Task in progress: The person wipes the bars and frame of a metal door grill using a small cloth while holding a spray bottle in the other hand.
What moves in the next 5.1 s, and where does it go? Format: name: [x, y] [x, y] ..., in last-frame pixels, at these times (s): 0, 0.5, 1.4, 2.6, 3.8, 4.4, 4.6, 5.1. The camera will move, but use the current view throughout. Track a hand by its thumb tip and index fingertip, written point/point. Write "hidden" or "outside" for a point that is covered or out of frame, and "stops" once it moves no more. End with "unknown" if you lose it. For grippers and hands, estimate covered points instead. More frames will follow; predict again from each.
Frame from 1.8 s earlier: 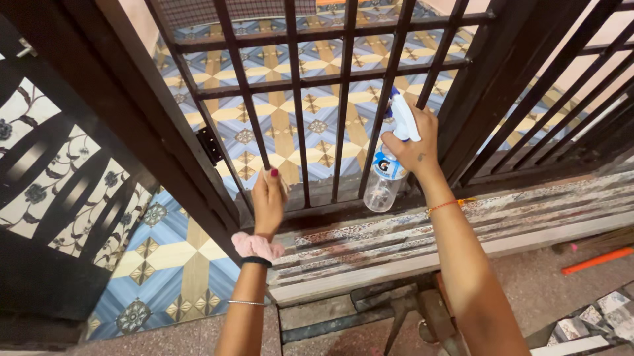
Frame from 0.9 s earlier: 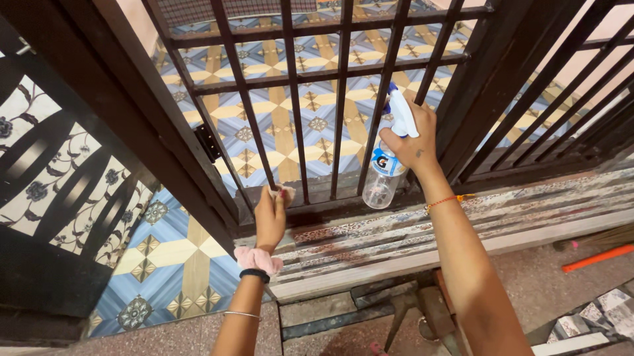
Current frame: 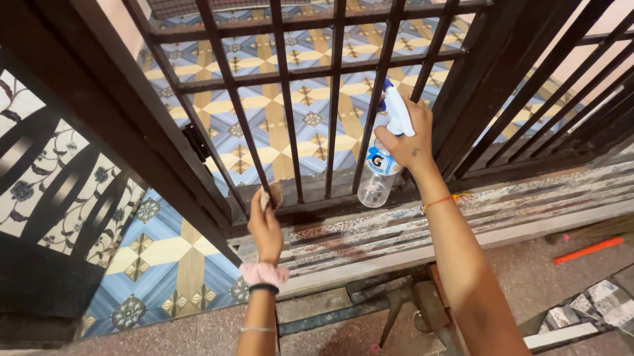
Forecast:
small beige cloth: [271, 196] [253, 235] hidden hidden [276, 210] [279, 209] [280, 211] [337, 207]
left hand: [268, 202]/[265, 187] [257, 250]/[247, 240] [290, 210]/[278, 196] [384, 204]/[381, 191] [279, 207]/[266, 198] [280, 214]/[270, 203] [280, 216]/[273, 209] [361, 215]/[356, 202]
right hand: [380, 127]/[385, 105] [376, 130]/[385, 112] [375, 129]/[382, 109] [378, 127]/[382, 100] [381, 125]/[394, 115] [381, 123]/[394, 114] [379, 125]/[389, 111] [375, 127]/[381, 105]

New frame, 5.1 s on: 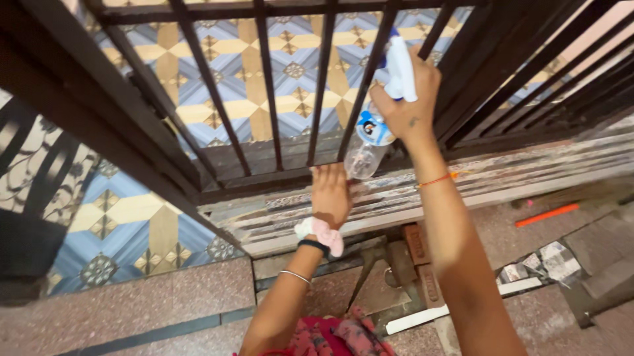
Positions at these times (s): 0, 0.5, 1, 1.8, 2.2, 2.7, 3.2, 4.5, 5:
small beige cloth: [321, 173] [377, 171] [260, 178] [252, 182] [248, 184] [251, 76] [223, 70] [237, 162] [283, 101]
left hand: [347, 184]/[342, 169] [367, 177]/[370, 162] [262, 181]/[246, 166] [260, 177]/[245, 164] [250, 184]/[249, 178] [243, 92]/[242, 55] [236, 98]/[237, 66] [246, 183]/[246, 162] [299, 107]/[277, 83]
right hand: [375, 86]/[385, 59] [377, 84]/[386, 55] [379, 82]/[397, 67] [379, 86]/[396, 74] [380, 88]/[398, 76] [383, 86]/[394, 60] [384, 86]/[393, 57] [384, 81]/[393, 49] [382, 84]/[391, 64]

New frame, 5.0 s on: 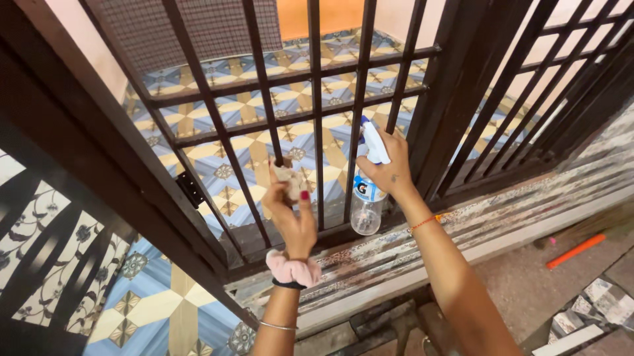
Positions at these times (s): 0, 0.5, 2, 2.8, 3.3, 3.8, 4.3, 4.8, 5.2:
clear spray bottle with white trigger and blue label: [369, 182] [372, 180] [433, 171] [412, 171] stops
small beige cloth: [288, 181] [298, 197] [293, 166] [287, 154] [289, 163] [297, 212] [299, 227] [288, 215] [320, 137]
left hand: [300, 183]/[282, 169] [292, 188]/[299, 188] [283, 160]/[285, 158] [276, 151]/[281, 145] [277, 160]/[282, 156] [291, 209]/[294, 203] [293, 227]/[291, 218] [292, 228]/[285, 210] [320, 139]/[318, 135]
right hand: [361, 155]/[365, 140] [363, 156]/[368, 139] [441, 141]/[438, 113] [403, 128]/[404, 121] stops

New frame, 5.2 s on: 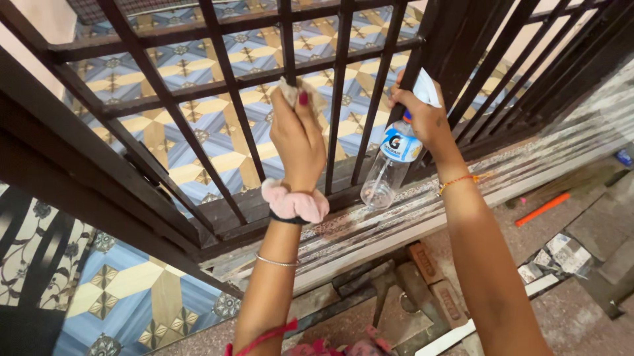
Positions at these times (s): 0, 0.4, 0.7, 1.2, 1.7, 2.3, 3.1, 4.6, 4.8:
small beige cloth: [300, 97] [304, 154] [296, 100] [304, 134] [302, 155] [307, 186] [313, 168] hidden [343, 102]
left hand: [300, 99]/[298, 94] [302, 149]/[305, 147] [291, 99]/[303, 108] [292, 112]/[304, 122] [301, 148]/[303, 142] [304, 184]/[305, 180] [313, 185]/[304, 163] [324, 162]/[334, 170] [342, 105]/[344, 111]

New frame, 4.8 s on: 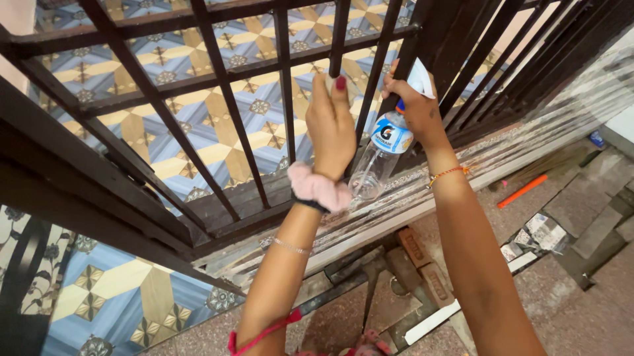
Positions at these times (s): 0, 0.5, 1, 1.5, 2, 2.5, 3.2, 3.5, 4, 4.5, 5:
small beige cloth: [338, 89] [330, 169] [336, 129] [328, 174] [362, 103] [364, 126] [355, 143] [346, 167] [332, 217] [333, 209] [334, 201]
left hand: [337, 91]/[339, 98] [330, 164]/[327, 161] [338, 119]/[334, 119] [326, 175]/[323, 166] [346, 135]/[350, 88] [367, 126]/[368, 117] [358, 144]/[356, 137] [346, 169]/[347, 159] [321, 225]/[326, 204] [281, 226]/[272, 216] [298, 220]/[298, 208]

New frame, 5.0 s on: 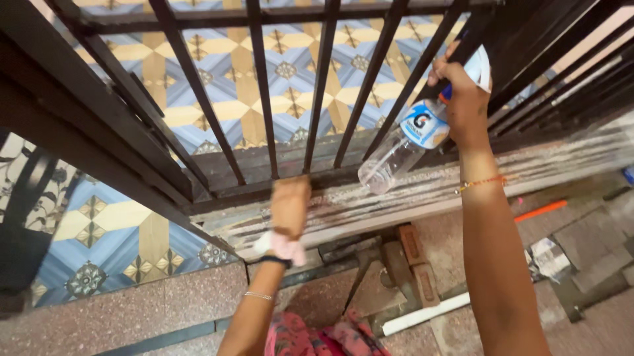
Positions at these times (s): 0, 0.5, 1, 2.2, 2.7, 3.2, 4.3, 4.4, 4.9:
clear spray bottle with white trigger and blue label: [424, 124] [419, 120] [417, 120] [415, 118] [423, 119] [435, 147] [368, 184] [367, 184] [383, 171]
small beige cloth: [345, 182] [347, 174] [268, 188] hidden [335, 193] [337, 189] [336, 186] [336, 185] [331, 183]
left hand: [304, 193]/[307, 181] [334, 162]/[332, 149] [251, 173]/[242, 158] [368, 171]/[356, 145] [333, 199]/[335, 172] [333, 195]/[338, 169] [334, 192]/[338, 167] [334, 191]/[338, 167] [330, 187]/[334, 167]
right hand: [444, 66]/[447, 56] [443, 63]/[448, 53] [440, 65]/[445, 55] [435, 59]/[441, 54] [442, 52]/[447, 53] [428, 100]/[456, 75] [349, 163]/[358, 146] [351, 161]/[360, 148] [362, 143]/[372, 133]

